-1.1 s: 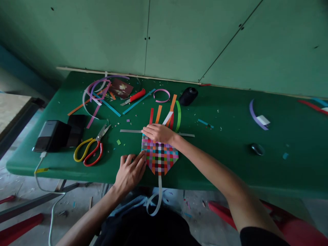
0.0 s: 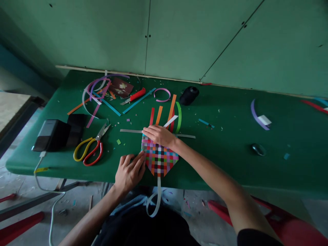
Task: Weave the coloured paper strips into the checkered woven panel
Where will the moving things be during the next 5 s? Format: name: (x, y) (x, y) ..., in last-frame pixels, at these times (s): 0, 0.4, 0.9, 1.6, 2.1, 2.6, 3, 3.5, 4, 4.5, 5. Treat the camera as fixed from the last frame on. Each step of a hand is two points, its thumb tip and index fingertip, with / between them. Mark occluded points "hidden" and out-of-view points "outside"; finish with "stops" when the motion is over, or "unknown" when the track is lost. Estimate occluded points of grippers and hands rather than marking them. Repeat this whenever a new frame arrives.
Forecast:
left hand: (142, 162)/(147, 154) (142, 162)/(146, 155) (142, 164)/(146, 157) (141, 165)/(145, 157) (140, 154)/(141, 150) (140, 153)/(144, 150) (141, 155)/(143, 154) (142, 155)/(145, 154) (142, 156)/(145, 154) (142, 156)/(146, 154) (139, 157)/(141, 153)
right hand: (148, 133)/(140, 133) (144, 146)/(141, 144) (144, 150)/(143, 152) (141, 151)/(142, 153) (146, 145)/(140, 144) (147, 137)/(140, 128) stops

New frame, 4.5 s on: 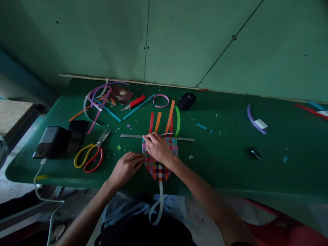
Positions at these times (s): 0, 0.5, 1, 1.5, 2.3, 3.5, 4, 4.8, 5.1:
checkered woven panel of coloured strips: (160, 156) (160, 156) (160, 157) (160, 157) (160, 157) (163, 170) (161, 170) stops
left hand: (142, 161)/(145, 159) (139, 163)/(141, 159) (142, 166)/(146, 158) (142, 167)/(148, 158) (142, 169)/(147, 158) (147, 165)/(148, 158) stops
right hand: (147, 142)/(140, 136) (147, 142)/(139, 136) (145, 143)/(141, 136) (144, 144)/(141, 137) (144, 145)/(141, 136) (150, 156)/(141, 151) (146, 162)/(142, 164) stops

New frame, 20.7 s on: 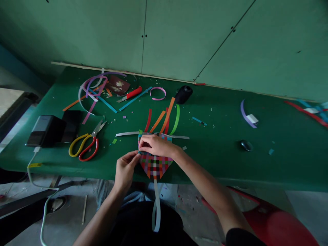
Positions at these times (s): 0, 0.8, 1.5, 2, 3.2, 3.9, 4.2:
left hand: (140, 154)/(140, 151) (138, 155)/(138, 149) (138, 154)/(138, 150) (138, 153)/(138, 146) (143, 139)/(144, 139) (145, 139)/(147, 141) (146, 140)/(148, 141)
right hand: (140, 148)/(141, 150) (141, 137)/(137, 129) (141, 136)/(136, 130) (142, 133)/(137, 131) (154, 130)/(155, 130) (155, 132)/(160, 132) (154, 133)/(162, 133)

